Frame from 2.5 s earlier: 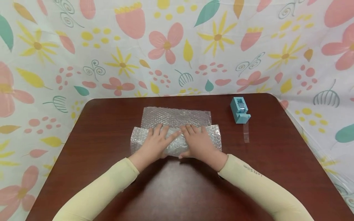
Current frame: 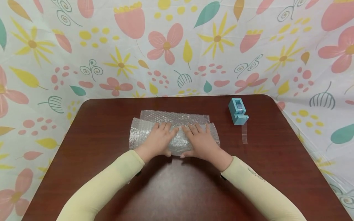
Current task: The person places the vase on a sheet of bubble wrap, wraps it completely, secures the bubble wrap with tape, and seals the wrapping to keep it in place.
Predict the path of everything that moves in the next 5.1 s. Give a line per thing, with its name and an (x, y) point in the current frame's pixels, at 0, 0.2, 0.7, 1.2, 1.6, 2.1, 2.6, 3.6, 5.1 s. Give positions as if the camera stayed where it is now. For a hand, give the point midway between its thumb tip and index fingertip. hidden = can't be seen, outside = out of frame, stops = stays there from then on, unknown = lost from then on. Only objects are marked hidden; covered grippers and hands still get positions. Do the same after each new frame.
left hand: (180, 142) (181, 140) (181, 135) (181, 134) (176, 134) (174, 133) (172, 137) (173, 135) (170, 126)
right hand: (188, 141) (191, 143) (191, 138) (191, 138) (190, 135) (188, 135) (187, 139) (187, 134) (188, 134)

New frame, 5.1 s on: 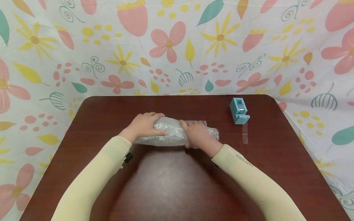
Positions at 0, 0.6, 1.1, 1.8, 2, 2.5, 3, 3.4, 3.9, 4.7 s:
vase wrapped in bubble wrap: (174, 133) (174, 131) (175, 130) (174, 129) (174, 129) (174, 128) (175, 126) (176, 125) (176, 128) (176, 138)
left hand: (171, 125) (181, 133) (180, 136) (180, 133) (179, 132) (180, 131) (180, 128) (180, 125) (181, 128) (181, 137)
right hand: (189, 133) (189, 132) (189, 131) (189, 129) (189, 129) (188, 128) (191, 129) (190, 131) (191, 134) (191, 142)

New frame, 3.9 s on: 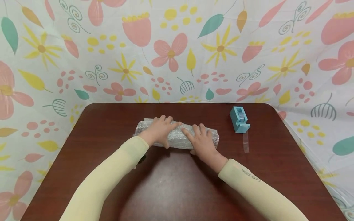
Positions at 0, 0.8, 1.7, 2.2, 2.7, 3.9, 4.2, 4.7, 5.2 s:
vase wrapped in bubble wrap: (176, 135) (177, 145) (175, 141) (174, 139) (174, 137) (173, 134) (174, 135) (174, 133) (176, 132)
left hand: (181, 135) (181, 144) (182, 142) (180, 143) (180, 143) (180, 137) (180, 136) (181, 132) (182, 130)
right hand: (192, 141) (192, 150) (192, 143) (193, 140) (193, 138) (192, 134) (193, 133) (194, 134) (191, 140)

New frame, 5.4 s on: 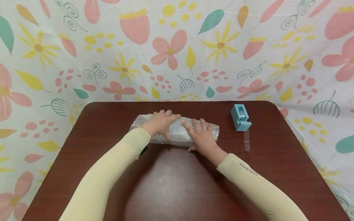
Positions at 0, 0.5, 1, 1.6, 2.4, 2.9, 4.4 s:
vase wrapped in bubble wrap: (175, 131) (176, 129) (175, 128) (175, 135) (175, 141) (175, 140) (176, 136)
left hand: (181, 127) (182, 126) (182, 125) (182, 132) (184, 142) (181, 143) (181, 137)

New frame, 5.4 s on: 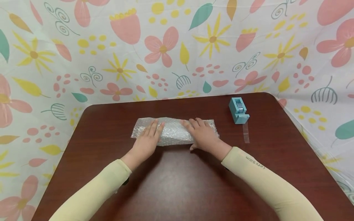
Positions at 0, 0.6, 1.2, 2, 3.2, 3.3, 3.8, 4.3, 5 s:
vase wrapped in bubble wrap: (174, 131) (175, 131) (175, 130) (176, 129) (176, 134) (176, 135) (177, 135) (174, 135) (176, 138)
left hand: (168, 130) (167, 130) (168, 128) (171, 132) (173, 135) (173, 136) (173, 137) (175, 138) (178, 131)
right hand: (191, 135) (194, 127) (195, 129) (193, 128) (195, 129) (195, 131) (196, 122) (190, 118) (189, 117)

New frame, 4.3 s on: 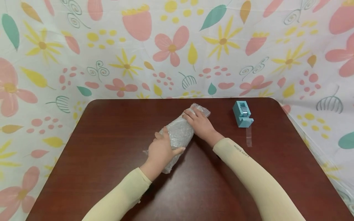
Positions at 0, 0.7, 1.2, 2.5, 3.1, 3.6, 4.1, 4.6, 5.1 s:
left hand: (179, 138) (183, 131) (199, 145) (206, 155) stops
right hand: (194, 118) (194, 118) (190, 120) (191, 119) (190, 118) (209, 112) (235, 116) (254, 115) (260, 121)

